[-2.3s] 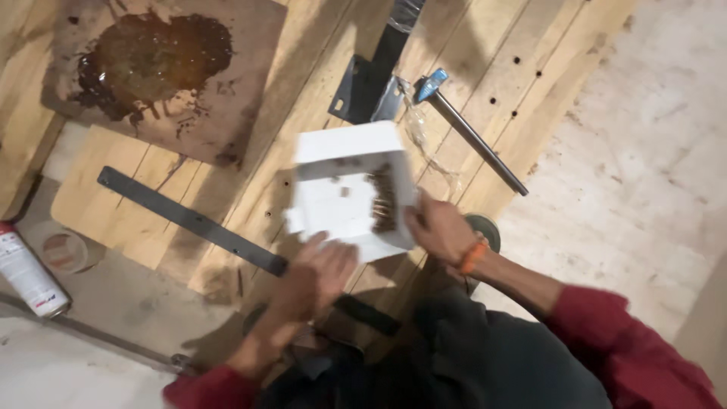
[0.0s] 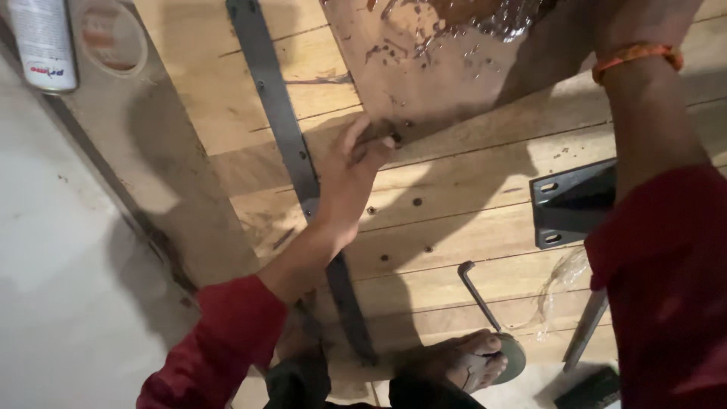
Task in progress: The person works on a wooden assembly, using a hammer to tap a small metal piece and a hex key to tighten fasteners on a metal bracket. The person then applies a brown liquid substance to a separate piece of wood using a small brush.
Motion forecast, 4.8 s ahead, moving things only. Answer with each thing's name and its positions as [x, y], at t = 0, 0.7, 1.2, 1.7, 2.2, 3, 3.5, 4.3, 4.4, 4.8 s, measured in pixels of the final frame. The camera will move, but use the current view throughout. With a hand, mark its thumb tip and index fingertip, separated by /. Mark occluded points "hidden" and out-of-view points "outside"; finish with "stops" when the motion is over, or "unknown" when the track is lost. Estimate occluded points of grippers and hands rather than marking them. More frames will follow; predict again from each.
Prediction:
brown board with glue puddle: [466, 40] [396, 141] [386, 134] [391, 90] [399, 107] [407, 91] stops
thin glue applicator stick: hidden [545, 86] [444, 103] [546, 262] [471, 239] [414, 218] [406, 219] [434, 240] [452, 248] [687, 383]
left hand: [388, 144]/[377, 114] [353, 270]/[357, 265] [465, 311]/[478, 293] [265, 183]/[269, 174] [307, 224]/[309, 209] [392, 328]/[394, 319] [389, 330]/[390, 316] [383, 330]/[397, 320] [386, 322]/[396, 312] [382, 312]/[385, 293]
right hand: [626, 1]/outside [560, 130]/[571, 119] [471, 149]/[492, 135] [553, 299]/[545, 281] [495, 267]/[491, 263] [428, 235]/[422, 222] [415, 237]/[417, 225] [449, 264]/[443, 244] [470, 281]/[464, 257] outside/[679, 390]

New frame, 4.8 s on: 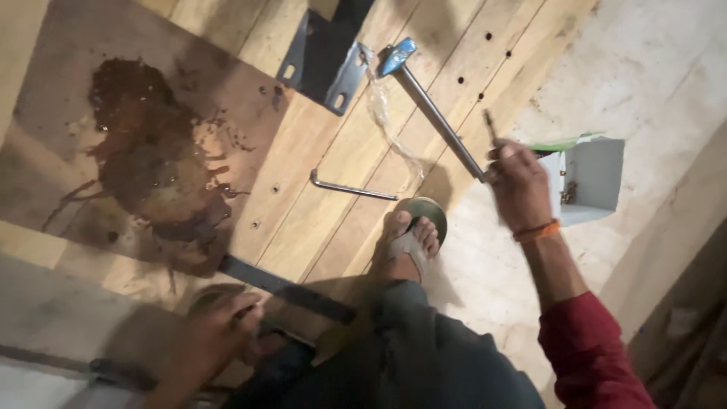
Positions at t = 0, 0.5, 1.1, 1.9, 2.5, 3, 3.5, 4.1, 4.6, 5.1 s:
thin glue applicator stick: [493, 134] [512, 77] [488, 72] [475, 67] [468, 66] [475, 73] [485, 77] [214, 180] [231, 188] [274, 143]
left hand: [257, 314]/[257, 297] [265, 301]/[263, 293] [270, 291]/[267, 272] [276, 287]/[273, 271] [282, 286]/[277, 272] [274, 296]/[275, 278] [275, 293]/[277, 266] [327, 319]/[316, 313] [315, 317]/[313, 303] [312, 295]/[310, 276]
right hand: [508, 150]/[497, 143] [527, 89]/[530, 86] [508, 75]/[505, 70] [490, 71]/[496, 74] [481, 67]/[476, 64] [484, 83]/[484, 71] [504, 85]/[495, 85] [235, 183]/[219, 175] [249, 200]/[233, 183] [309, 154]/[291, 152]

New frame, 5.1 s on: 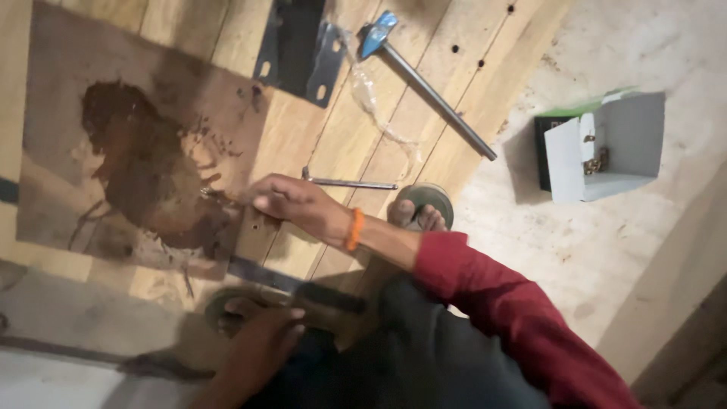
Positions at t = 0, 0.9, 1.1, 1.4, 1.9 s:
thin glue applicator stick: [227, 199] [589, 51] [563, 59] [516, 64] [513, 59]
left hand: [300, 332]/[298, 311] [196, 287]/[201, 259] [208, 284]/[208, 256] [216, 279]/[211, 253] [221, 282]/[222, 255]
right hand: [265, 203]/[250, 202] [571, 74]/[564, 71] [536, 65]/[539, 64] [521, 69]/[525, 58] [507, 65]/[511, 65]

